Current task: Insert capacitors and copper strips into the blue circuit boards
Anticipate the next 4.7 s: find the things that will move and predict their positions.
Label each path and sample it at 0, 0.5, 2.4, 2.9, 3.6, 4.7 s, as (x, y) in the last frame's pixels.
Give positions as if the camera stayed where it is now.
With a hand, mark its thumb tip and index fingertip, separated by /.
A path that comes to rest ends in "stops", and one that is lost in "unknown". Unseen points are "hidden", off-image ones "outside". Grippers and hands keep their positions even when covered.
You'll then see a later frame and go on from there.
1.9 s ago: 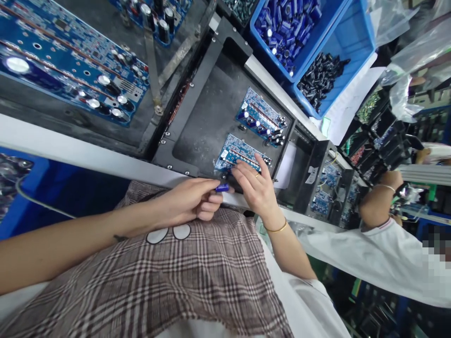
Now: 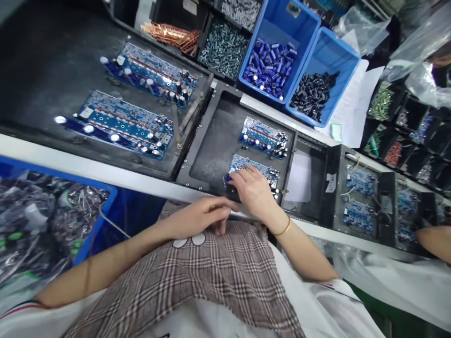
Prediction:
black tray with two wired circuit boards: (359, 199) (359, 199) (333, 183) (327, 180) (259, 157) (238, 146)
bunch of copper strips: hidden hidden hidden outside (262, 107) (221, 106)
left hand: (232, 210)/(238, 213) (227, 208)/(233, 209) (193, 34)/(187, 27) outside (264, 124)/(247, 123) (232, 116)/(225, 121)
right hand: (231, 182)/(230, 180) (231, 183)/(231, 181) (292, 191)/(302, 201) (283, 188)/(292, 199) (198, 163)/(206, 169) (263, 126)/(253, 126)

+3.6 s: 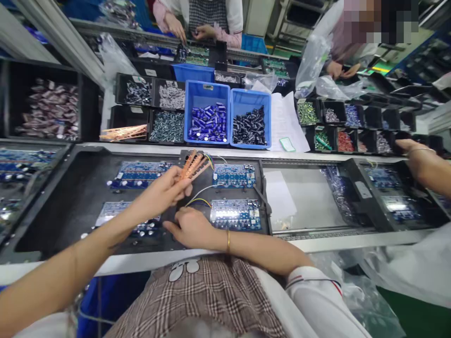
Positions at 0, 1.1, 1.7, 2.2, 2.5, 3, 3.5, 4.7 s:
black tray with two wired circuit boards: (222, 197) (197, 192) stops
bunch of copper strips: (192, 169) (167, 176) (167, 177) (166, 186) (166, 190) (165, 190) (170, 201) (155, 177)
copper strip: hidden hidden hidden hidden (183, 190) (186, 192) (208, 211) hidden
left hand: (196, 182)/(187, 184) (176, 181)/(175, 185) (179, 184)/(181, 174) unknown
right hand: (161, 229)/(174, 230) (216, 170)/(210, 173) (209, 164)/(207, 168) (206, 179)/(201, 181) (206, 179)/(200, 183) (199, 187)/(196, 188) (208, 214)/(200, 214) (198, 210)/(200, 218)

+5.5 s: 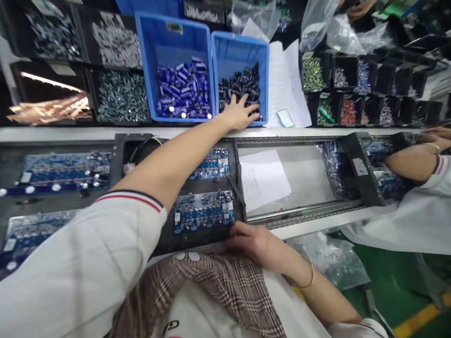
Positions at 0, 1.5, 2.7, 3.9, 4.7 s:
handful of black capacitors: (240, 105) (174, 192) (199, 203) (202, 199) (204, 205)
black capacitor: hidden hidden hidden (214, 177) (223, 171)
left hand: (256, 113)/(251, 116) (189, 174)/(195, 176) (210, 186)/(214, 184) (210, 180)/(216, 176) (216, 184)/(218, 184)
right hand: (236, 244)/(223, 247) (212, 221)/(201, 219) (225, 161)/(224, 162) (216, 173)/(214, 167) (226, 172)/(223, 172)

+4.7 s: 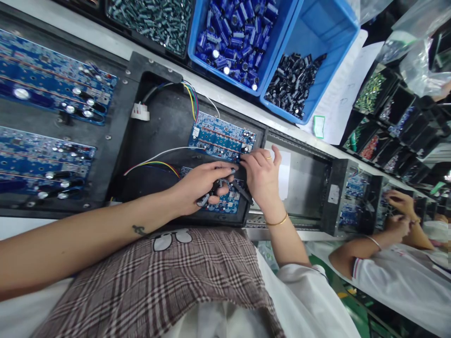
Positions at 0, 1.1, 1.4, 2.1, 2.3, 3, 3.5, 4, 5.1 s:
handful of black capacitors: (214, 189) (219, 189) (220, 190) (201, 222) (201, 218) (203, 243) (199, 246) (201, 243) (209, 236)
black capacitor: hidden hidden (240, 175) (250, 161) (250, 161) hidden hidden hidden hidden
left hand: (235, 171)/(237, 171) (243, 177)/(249, 172) (242, 169)/(238, 177) (222, 206)/(228, 205) (221, 200)/(225, 202) (227, 224)/(234, 224) (224, 223)/(228, 227) (221, 214)/(222, 232) (232, 250)/(226, 249)
right hand: (244, 160)/(239, 158) (253, 154)/(247, 154) (244, 175)/(243, 168) (255, 164)/(253, 162) (253, 163)/(252, 164) (238, 213)/(231, 206) (235, 203)/(234, 198) (232, 209)/(228, 199) (221, 243)/(216, 232)

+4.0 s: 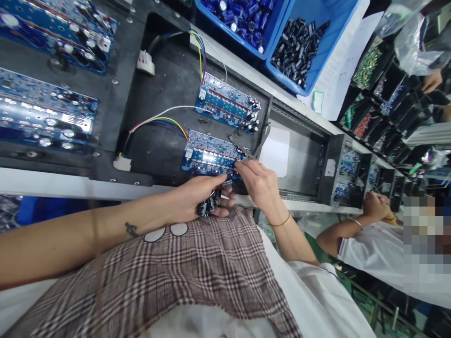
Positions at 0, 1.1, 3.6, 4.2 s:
handful of black capacitors: (211, 201) (219, 193) hidden hidden
handful of blue capacitors: hidden hidden (243, 8) (216, 155)
left hand: (229, 176)/(231, 190) (242, 204)/(236, 205) (260, 7)/(255, 65) (242, 150)/(241, 147)
right hand: (239, 172)/(234, 164) (232, 196)/(226, 188) (249, 182)/(246, 178) (245, 179)/(245, 176)

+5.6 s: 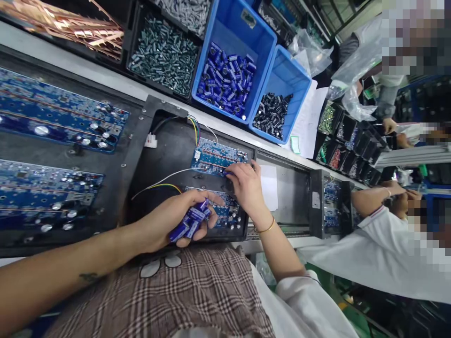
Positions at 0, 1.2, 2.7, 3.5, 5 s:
handful of blue capacitors: (190, 222) (197, 211) (193, 219) (182, 218) (171, 241)
blue capacitor: hidden hidden (212, 193) (211, 169) hidden
left hand: (212, 199)/(221, 201) (214, 183)/(219, 200) (201, 187)/(205, 184) (196, 192)/(204, 192) (193, 204)/(195, 208)
right hand: (230, 174)/(225, 173) (226, 172)/(224, 172) (214, 193)/(210, 186) (211, 171)/(211, 169) (199, 166)/(194, 166)

